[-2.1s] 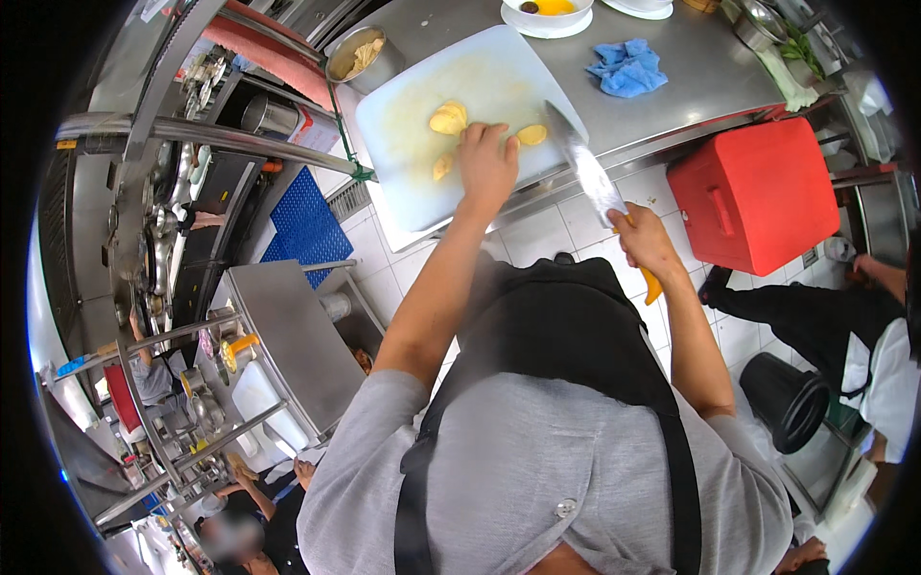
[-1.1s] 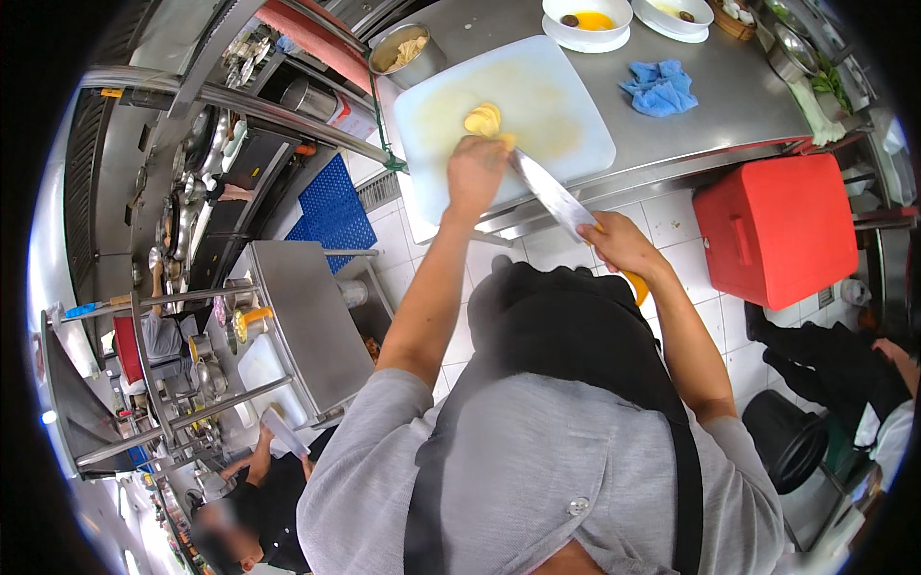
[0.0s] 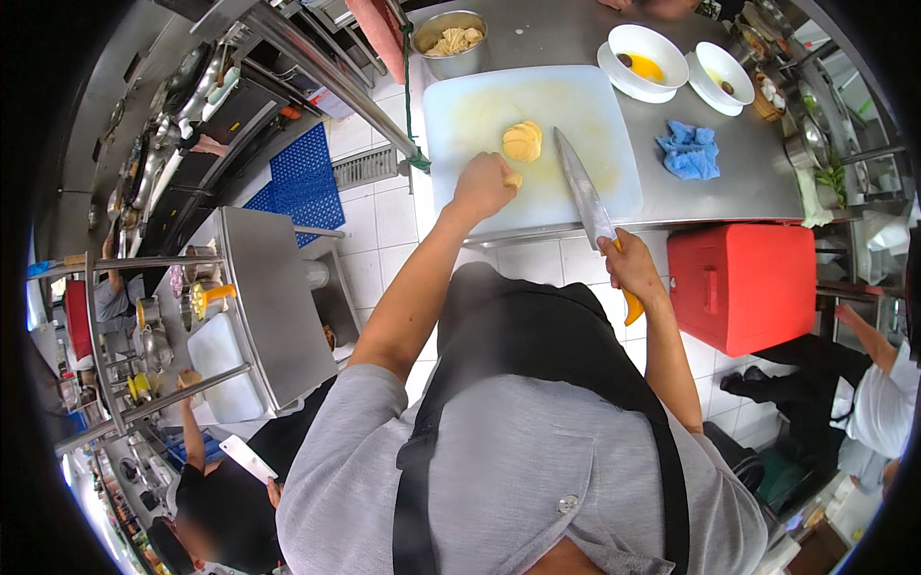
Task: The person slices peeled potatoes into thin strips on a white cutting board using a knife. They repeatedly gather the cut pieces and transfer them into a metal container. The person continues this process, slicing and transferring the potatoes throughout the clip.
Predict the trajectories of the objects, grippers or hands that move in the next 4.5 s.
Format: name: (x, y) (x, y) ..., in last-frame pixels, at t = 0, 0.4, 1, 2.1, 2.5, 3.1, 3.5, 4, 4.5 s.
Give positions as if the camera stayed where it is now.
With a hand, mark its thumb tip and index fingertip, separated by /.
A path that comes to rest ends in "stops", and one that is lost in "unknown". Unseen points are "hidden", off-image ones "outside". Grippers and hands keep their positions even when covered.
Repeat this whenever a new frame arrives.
chef's knife with orange handle: (596, 218) (604, 220) (578, 154) (542, 132) (534, 131) (537, 131) (541, 142) (551, 149) (525, 138)
pile of sliced yellow potato: (522, 141) (522, 140) (530, 145) (527, 152) stops
left hand: (511, 186)/(500, 174) (512, 164)/(514, 147) (540, 160)/(530, 128) (508, 155)/(528, 149) (508, 153)/(529, 150) (530, 153)/(536, 152) (535, 160)/(536, 157) (518, 158)/(529, 151) (507, 158)/(512, 144)
right hand: (601, 237)/(605, 252) (608, 236)/(614, 253) (603, 192)/(603, 172) (568, 161)/(579, 151) (563, 160)/(574, 153) (573, 161)/(576, 149) (566, 170)/(572, 155) (560, 171)/(565, 156) (557, 163)/(556, 149)

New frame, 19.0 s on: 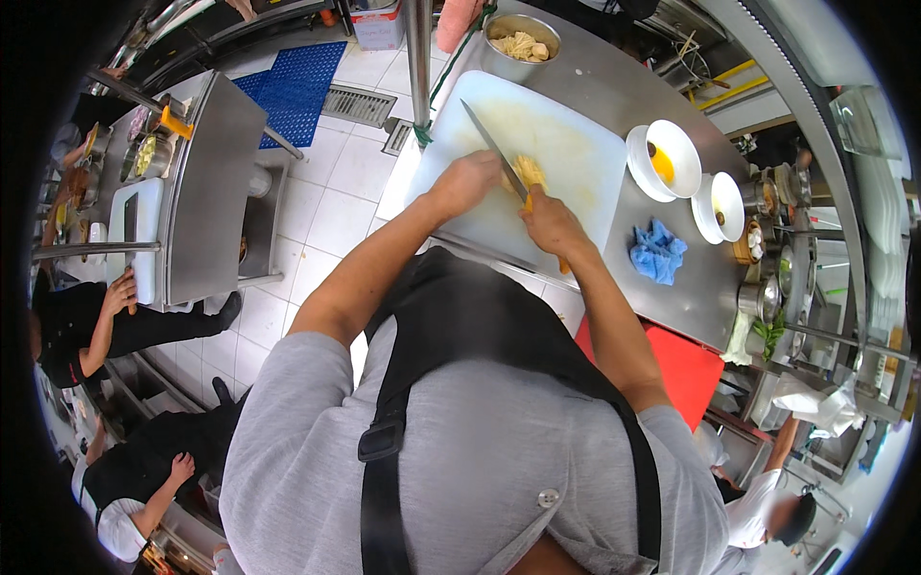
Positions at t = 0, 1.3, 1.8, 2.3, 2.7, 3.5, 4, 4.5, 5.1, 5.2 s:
chef's knife with orange handle: (512, 177) (508, 176) (505, 173) (504, 172) (503, 174) (502, 174) (494, 169) (498, 174) (499, 174) (491, 167)
left hand: (492, 180)/(493, 178) (489, 178)/(490, 175) (487, 178)/(488, 176) (488, 178)/(489, 176) (486, 180)/(487, 178) (483, 178)/(483, 175) (472, 179)/(474, 177) (482, 176)/(483, 170) stops
right hand: (521, 212)/(534, 200) (514, 212)/(530, 199) (512, 211)/(526, 199) (511, 210)/(525, 199) (510, 207)/(525, 195) (507, 203)/(522, 194) stops

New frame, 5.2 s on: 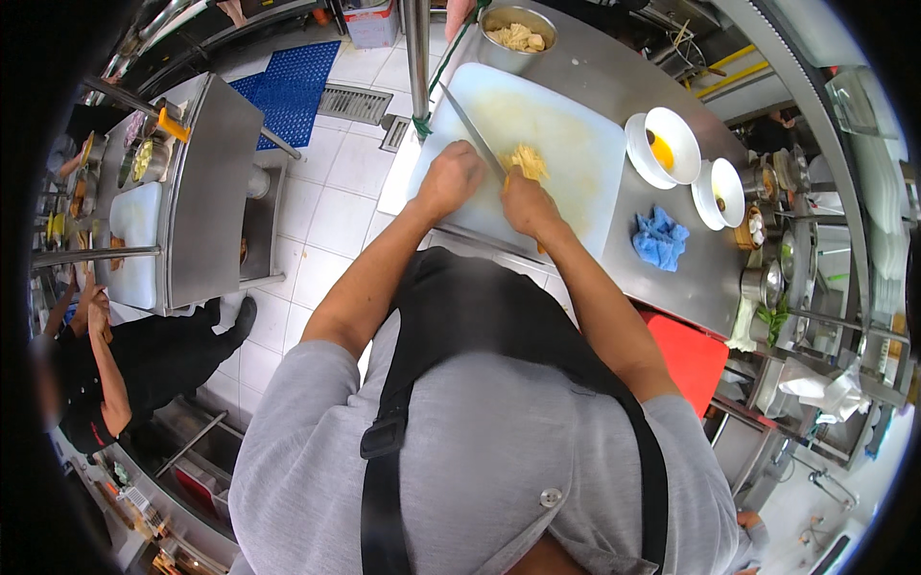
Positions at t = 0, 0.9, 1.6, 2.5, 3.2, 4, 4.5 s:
chef's knife with orange handle: (491, 158) (503, 162) (613, 220) (540, 216) (515, 214) (602, 190) (530, 187)
pile of sliced yellow potato: (525, 162) (507, 155) (519, 171) (521, 166) (519, 104) (516, 38) (516, 38)
left hand: (482, 168)/(483, 163) (544, 219)/(545, 173) (519, 199)/(508, 139) (531, 163)/(521, 137) (493, 148)/(486, 132) (495, 7)/(486, 1) (489, 146)/(492, 132)
right hand: (506, 189)/(516, 182) (534, 209)/(553, 183) (646, 265)/(651, 241) (549, 248)/(544, 232) (527, 243)/(519, 225) (605, 217)/(604, 209) (539, 231)/(546, 207)

